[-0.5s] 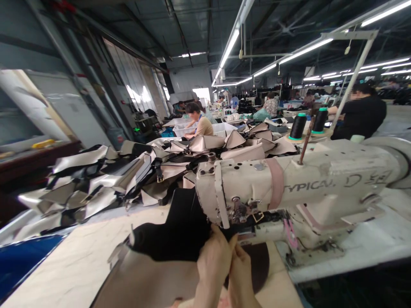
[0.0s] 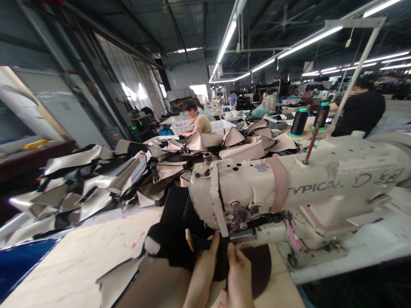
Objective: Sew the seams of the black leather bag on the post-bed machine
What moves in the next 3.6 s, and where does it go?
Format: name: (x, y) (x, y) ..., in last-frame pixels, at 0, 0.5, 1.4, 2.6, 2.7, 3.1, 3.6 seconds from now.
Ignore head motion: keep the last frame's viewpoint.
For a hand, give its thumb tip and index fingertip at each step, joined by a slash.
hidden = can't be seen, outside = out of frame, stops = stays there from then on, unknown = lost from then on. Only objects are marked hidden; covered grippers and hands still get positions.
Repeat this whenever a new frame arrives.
black leather bag with beige lining: (168, 259) (165, 258) (165, 258) (167, 261) (168, 261) (167, 251) (166, 252)
left hand: (218, 234)/(223, 245) (221, 232)/(223, 236) (219, 229)/(222, 228) (220, 231)/(223, 237) (221, 231)/(223, 238) (220, 224)/(220, 235) (218, 221)/(222, 223)
right hand: (230, 245)/(220, 246) (227, 244)/(222, 242) (258, 237)/(258, 243) (227, 250)/(231, 266) (228, 249)/(232, 266) (228, 236)/(231, 257) (304, 245)/(300, 242)

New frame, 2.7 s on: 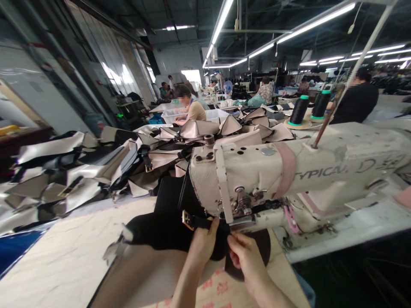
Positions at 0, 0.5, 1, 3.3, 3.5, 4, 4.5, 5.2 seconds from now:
black leather bag with beige lining: (164, 249) (163, 239) (161, 240) outside outside (117, 302) outside outside
left hand: (218, 218)/(220, 225) (217, 212)/(218, 222) (216, 209)/(219, 210) (164, 305)/(175, 275) (166, 306)/(177, 274) (158, 275)/(170, 249) (143, 298)/(168, 256) outside
right hand: (227, 234)/(231, 250) (227, 223)/(229, 242) (302, 227)/(298, 225) (281, 266)/(274, 246) (215, 255)/(221, 226) (232, 261)/(222, 246) (207, 252)/(201, 250) (223, 285)/(215, 269)

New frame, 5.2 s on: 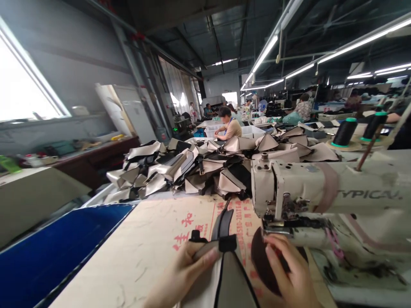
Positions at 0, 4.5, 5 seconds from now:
black leather bag with beige lining: (215, 278) (281, 272) (289, 275)
left hand: (220, 254)/(200, 271) (261, 259)/(269, 251) (281, 249)/(278, 263)
right hand: (270, 255)/(264, 243) (292, 259)/(280, 248) (294, 261)/(295, 270)

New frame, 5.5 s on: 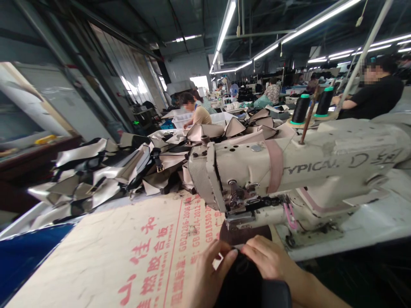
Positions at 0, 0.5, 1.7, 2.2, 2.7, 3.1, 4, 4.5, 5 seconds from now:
black leather bag with beige lining: (243, 284) (241, 288) (211, 247) (195, 258) (186, 267) (185, 259) (182, 258) (185, 259) (186, 260)
left hand: (233, 253)/(230, 259) (225, 261)/(237, 256) unknown
right hand: (249, 260)/(241, 258) (246, 253)/(237, 254) (228, 221)/(223, 235) (225, 223)/(219, 231) (227, 222)/(220, 230) (227, 224)/(220, 229) (226, 222)/(220, 230) (226, 221)/(222, 232) (232, 221)/(229, 235)

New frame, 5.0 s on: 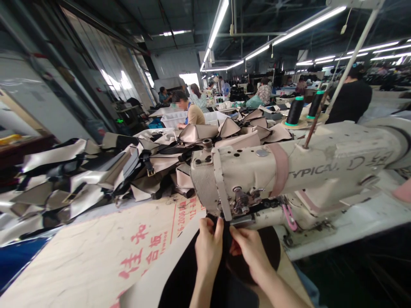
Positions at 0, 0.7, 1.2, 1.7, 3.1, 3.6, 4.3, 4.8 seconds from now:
black leather bag with beige lining: (186, 274) (188, 279) (190, 280) (192, 277) (198, 274) (191, 263) (172, 297) (177, 298)
left hand: (220, 221)/(214, 229) (221, 222)/(216, 229) (221, 223)/(214, 234) (219, 215)/(217, 219) (204, 232)/(206, 221) (209, 237)/(211, 225) (169, 300)/(177, 291) (182, 286)/(188, 277)
right hand: (234, 228)/(231, 242) (342, 231)/(342, 214) (266, 241)/(263, 239) (230, 226)/(235, 247) unknown

